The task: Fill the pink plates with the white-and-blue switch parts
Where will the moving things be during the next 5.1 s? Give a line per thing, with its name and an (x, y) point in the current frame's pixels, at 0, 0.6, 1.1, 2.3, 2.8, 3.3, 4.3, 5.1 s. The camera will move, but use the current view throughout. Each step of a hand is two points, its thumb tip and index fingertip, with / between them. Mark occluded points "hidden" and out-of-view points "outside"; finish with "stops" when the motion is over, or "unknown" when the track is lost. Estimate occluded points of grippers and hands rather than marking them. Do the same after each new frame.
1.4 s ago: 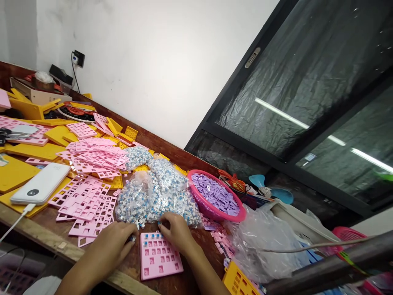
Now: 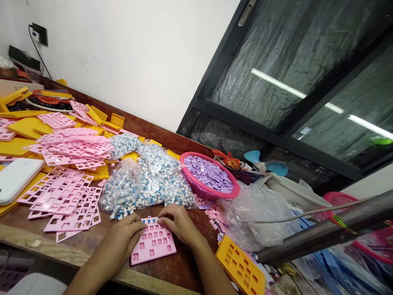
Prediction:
pink plate with square sockets: (152, 242) (152, 241) (147, 241) (131, 242) (131, 242) (133, 246) (136, 240) (141, 241)
left hand: (143, 229)/(151, 229) (137, 228)/(142, 232) (136, 221)/(139, 221) (102, 215)/(113, 214) (115, 215)/(126, 210) (120, 222)/(125, 225) (122, 231)/(124, 232) (119, 237)/(123, 243)
right hand: (159, 220)/(157, 221) (158, 221)/(157, 222) (156, 222)/(155, 223) (134, 212)/(134, 211) (133, 213)/(129, 207) (135, 210)/(132, 213) (145, 205)/(143, 205) (156, 227)/(152, 228)

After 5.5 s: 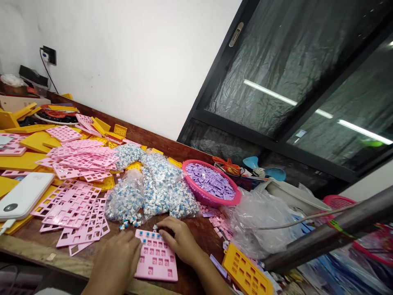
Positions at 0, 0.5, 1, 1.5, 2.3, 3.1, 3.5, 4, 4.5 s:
left hand: (136, 241)/(138, 248) (121, 227)/(124, 228) (139, 251)/(144, 253) (144, 248)/(153, 251) (145, 246)/(148, 252) (145, 251)/(149, 250) (125, 227)/(133, 223) (127, 229)/(132, 231) (124, 239)/(135, 242)
right hand: (162, 230)/(155, 228) (156, 225)/(154, 227) (148, 244)/(148, 241) (151, 242)/(148, 240) (153, 240)/(153, 241) (151, 239)/(153, 241) (151, 237)/(152, 240) (148, 231)/(146, 232) (136, 224)/(134, 223)

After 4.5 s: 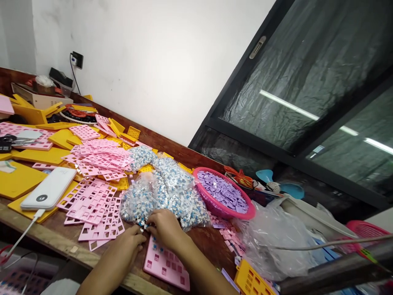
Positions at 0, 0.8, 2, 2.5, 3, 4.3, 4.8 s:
left hand: (139, 243)/(149, 246) (154, 253)/(161, 254) (153, 253)/(157, 261) (156, 255)/(160, 260) (136, 227)/(145, 223) (155, 268)/(158, 278) (149, 269)/(151, 279)
right hand: (149, 228)/(147, 227) (174, 242)/(174, 246) (170, 247)/(172, 251) (171, 242)/(171, 241) (149, 234)/(150, 228) (171, 263)/(168, 261) (169, 258)/(167, 260)

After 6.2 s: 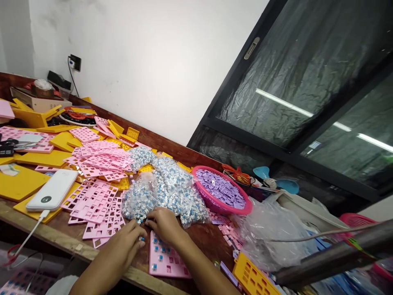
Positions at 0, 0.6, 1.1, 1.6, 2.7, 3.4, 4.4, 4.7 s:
left hand: (142, 239)/(148, 243) (169, 254)/(173, 260) (173, 249)/(173, 252) (172, 252)/(174, 253) (136, 229)/(139, 231) (163, 256)/(170, 260) (167, 258)/(173, 259) (172, 266)/(176, 263)
right hand: (147, 222)/(147, 224) (176, 247)/(173, 244) (177, 243)/(174, 245) (176, 243)/(175, 245) (147, 227)/(140, 223) (181, 238)/(179, 237) (180, 246)/(177, 245) (180, 245)/(177, 244)

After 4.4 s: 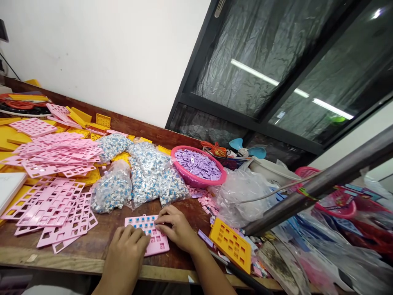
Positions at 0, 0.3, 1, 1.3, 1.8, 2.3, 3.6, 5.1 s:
pink plate with square sockets: (146, 235) (145, 234) (137, 236) (134, 236) (134, 236) (135, 236) stops
left hand: (144, 240)/(151, 239) (148, 247)/(153, 242) (111, 218)/(121, 206) (111, 217)/(119, 215) (110, 214)/(121, 209) (122, 234)/(129, 227) (134, 246)/(137, 251) (137, 246)/(137, 251)
right hand: (157, 226)/(154, 226) (157, 225)/(153, 225) (149, 225)/(148, 226) (135, 214)/(127, 215) (128, 210)/(121, 211) (155, 235)/(151, 236) (156, 227)/(151, 227) (156, 225)/(152, 225)

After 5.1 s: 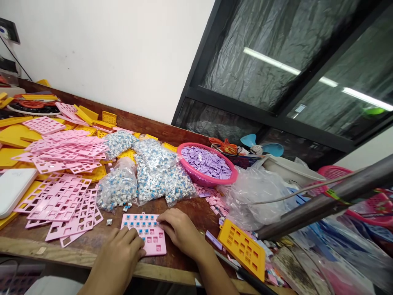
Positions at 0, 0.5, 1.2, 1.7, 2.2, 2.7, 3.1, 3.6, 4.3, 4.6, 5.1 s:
left hand: (141, 244)/(141, 249) (140, 259)/(145, 253) (106, 223)/(109, 226) (106, 219)/(113, 217) (150, 236)/(157, 231) (149, 228)/(154, 229) (149, 229)/(154, 230) (148, 230)/(152, 231) (114, 206)/(124, 200) (118, 205)/(123, 208) (117, 208)/(123, 211)
right hand: (161, 224)/(157, 224) (162, 224)/(158, 223) (129, 209)/(126, 209) (126, 209)/(127, 206) (161, 239)/(159, 236) (163, 231)/(165, 233) (161, 234)/(163, 236) (164, 237)/(160, 236) (160, 237)/(156, 235) (136, 209)/(130, 208) (141, 203)/(138, 205)

